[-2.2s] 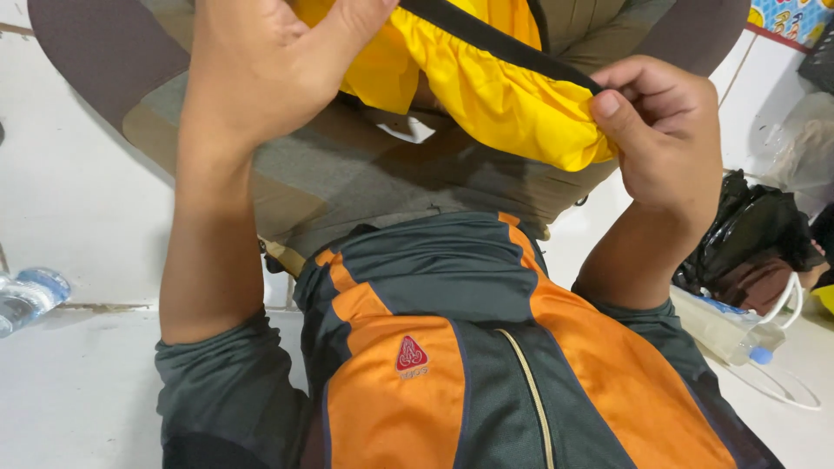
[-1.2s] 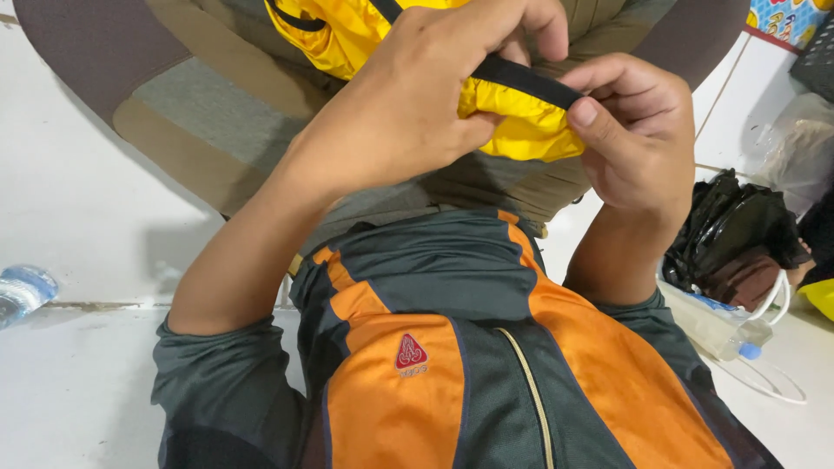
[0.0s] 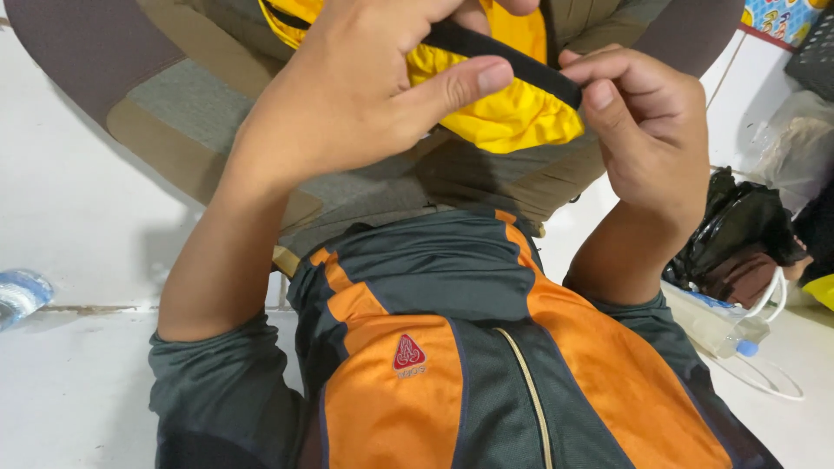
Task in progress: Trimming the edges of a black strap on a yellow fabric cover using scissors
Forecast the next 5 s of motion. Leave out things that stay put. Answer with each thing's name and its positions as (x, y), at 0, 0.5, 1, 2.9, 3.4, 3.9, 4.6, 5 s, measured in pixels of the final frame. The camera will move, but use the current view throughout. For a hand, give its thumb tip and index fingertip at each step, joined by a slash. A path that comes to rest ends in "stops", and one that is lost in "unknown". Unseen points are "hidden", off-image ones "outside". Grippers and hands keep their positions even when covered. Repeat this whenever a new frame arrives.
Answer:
yellow fabric cover with black strap: (482, 85) (481, 92) (473, 60) (474, 83) (425, 86) (432, 88) (435, 131) (443, 105)
left hand: (503, 74)/(507, 6) (477, 96)/(478, 37) (414, 30)/outside outside unknown
right hand: (591, 88)/(568, 80) (562, 112)/(568, 121) (642, 60)/(614, 53) (613, 136)/(620, 97) (576, 139)/(571, 113) (546, 132)/(538, 82) (541, 121)/(549, 113) (554, 132)/(556, 99)

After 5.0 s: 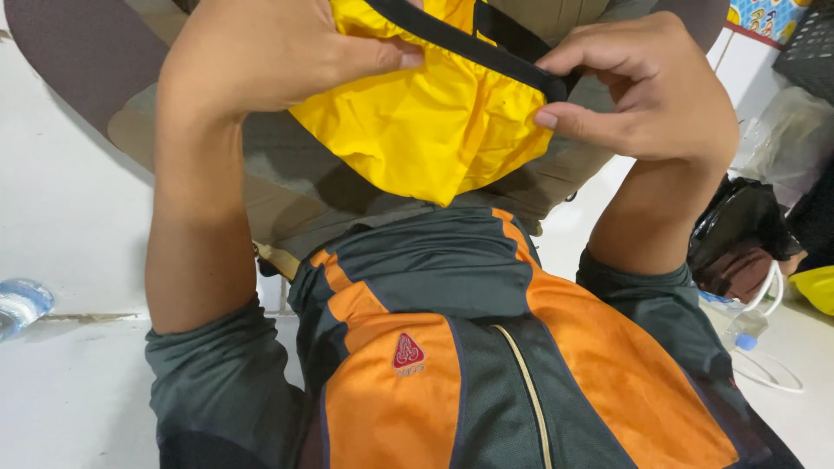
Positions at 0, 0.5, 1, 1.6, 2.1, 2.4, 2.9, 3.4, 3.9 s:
yellow fabric cover with black strap: (430, 102) (416, 94) (424, 107) (380, 68) (345, 57) stops
left hand: (408, 57)/(365, 35) (374, 28)/(344, 8) (456, 72)/(362, 42) (487, 86)/(467, 36) (470, 84)/(473, 43) (476, 96)/(478, 40) (476, 103)/(472, 42) (476, 106)/(473, 35) (475, 112)/(480, 28)
right hand: (541, 124)/(542, 91) (548, 118)/(534, 83) (521, 107)/(521, 73) (521, 71)/(533, 65) (499, 96)/(504, 82) (492, 79)/(514, 52) (538, 57)/(540, 56) (496, 72)/(511, 67) (502, 64)/(511, 65)

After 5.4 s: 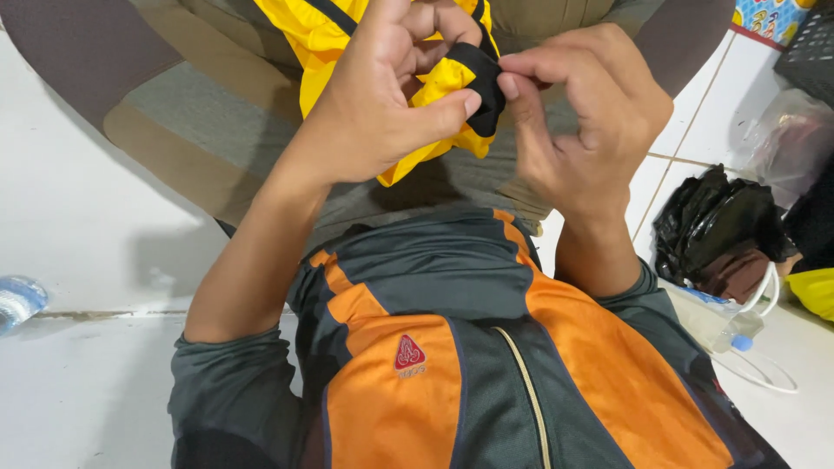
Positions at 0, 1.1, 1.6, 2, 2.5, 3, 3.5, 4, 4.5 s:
yellow fabric cover with black strap: (378, 65) (384, 76) (376, 76) (378, 88) (383, 92) (382, 104) (374, 108) stops
black-handled scissors: hidden hidden hidden hidden (566, 197) (630, 193) (550, 105) (510, 98) (513, 96)
left hand: (468, 108)/(461, 11) (454, 89)/(447, 18) (451, 94)/(483, 30) (485, 91)/(482, 86) (474, 59)/(475, 57) (476, 48)/(460, 53) (471, 53)/(471, 41) (476, 51)/(455, 53) (471, 47)/(449, 53)
right hand: (500, 74)/(512, 65) (652, 33)/(652, 18) (787, 18)/(769, 4) unknown

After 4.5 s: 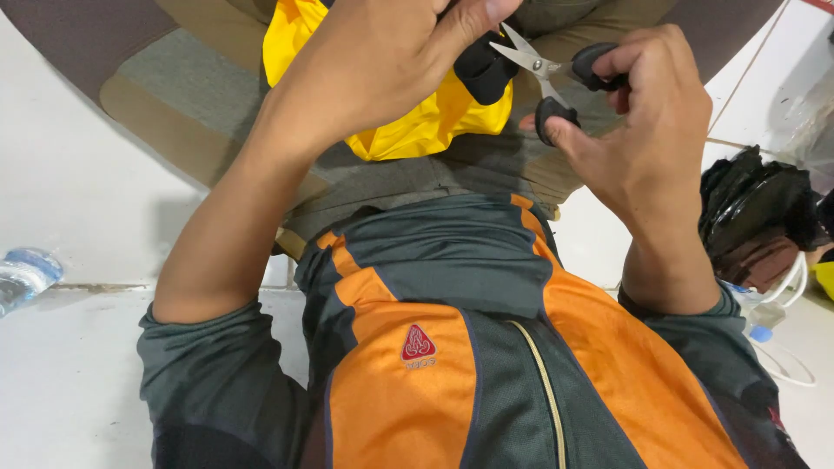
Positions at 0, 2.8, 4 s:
yellow fabric cover with black strap: (384, 78) (385, 71) (383, 54)
black-handled scissors: (542, 68) (554, 51) (546, 75)
right hand: (533, 119)/(602, 75) (508, 77)/outside (513, 125)/(600, 75)

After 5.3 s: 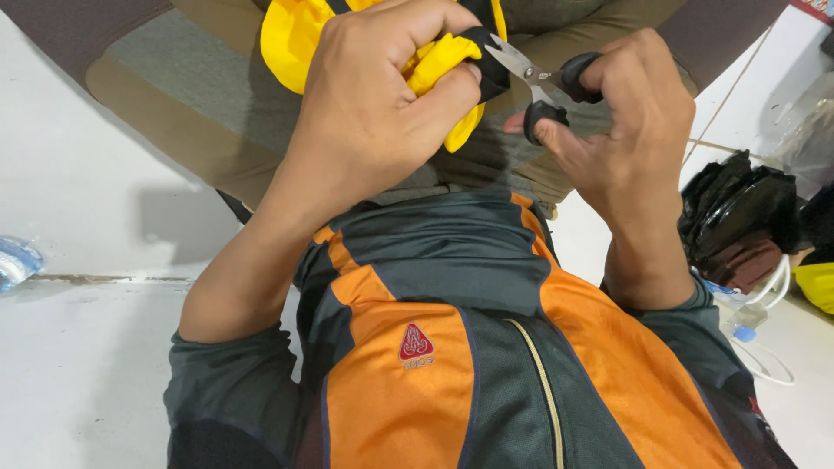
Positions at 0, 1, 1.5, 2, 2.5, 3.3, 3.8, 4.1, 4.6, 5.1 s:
yellow fabric cover with black strap: (384, 52) (405, 37) (444, 43) (441, 43) (439, 41) (423, 35) (421, 34) (420, 35) (427, 30) (417, 0)
black-handled scissors: (534, 77) (661, 31) (564, 142) (487, 195) (499, 184) (541, 94) (557, 90) (559, 87) (540, 93) (559, 86)
left hand: (464, 75)/(474, 42) (468, 69)/(491, 31) (441, 70)/(438, 81) (440, 76)/(425, 88) (484, 122)/(474, 88) (477, 89)/(481, 67) (483, 86)/(492, 61) (490, 86)/(496, 64) (488, 102)/(498, 77) (512, 107)/(511, 87)
right hand: (516, 112)/(586, 97) (557, 89)/outside (519, 100)/(611, 87) (502, 139)/(527, 169) (511, 128)/(539, 156) (528, 106)/(607, 61) (532, 109)/(597, 63) (540, 103)/(600, 52) (555, 126)/(591, 69) (546, 113)/(585, 62)

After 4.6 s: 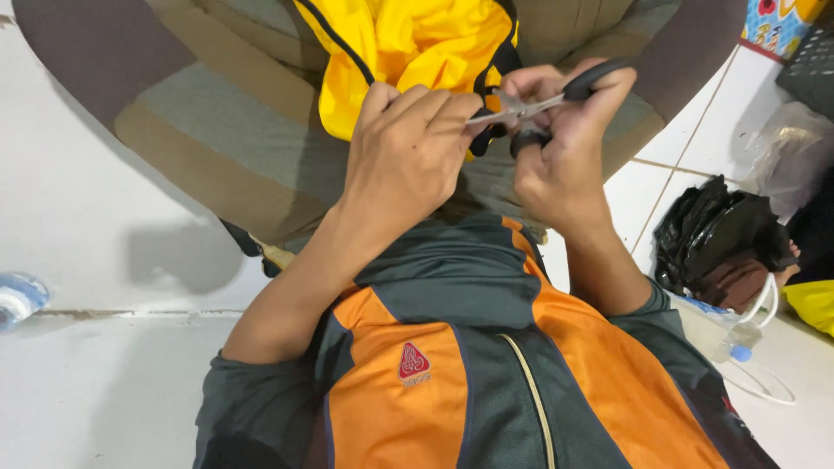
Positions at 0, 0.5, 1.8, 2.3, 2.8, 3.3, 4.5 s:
yellow fabric cover with black strap: (414, 55) (404, 26) (462, 3) outside (474, 3) (472, 8) (460, 20)
black-handled scissors: (524, 112) (543, 105) (577, 54) (590, 44) (585, 41) (613, 55) (543, 106)
left hand: (474, 121)/(482, 99) (497, 126)/(496, 107) (515, 88)/(518, 66) (499, 73)/(520, 41) (510, 75)/(521, 52) (496, 77)/(508, 52) (484, 88)/(497, 76)
right hand: (540, 143)/(570, 91) (531, 129)/(566, 83) (549, 79)/(601, 29) (559, 82)/(638, 22) (541, 70)/(609, 28) (566, 104)/(655, 16) (551, 130)/(596, 65)

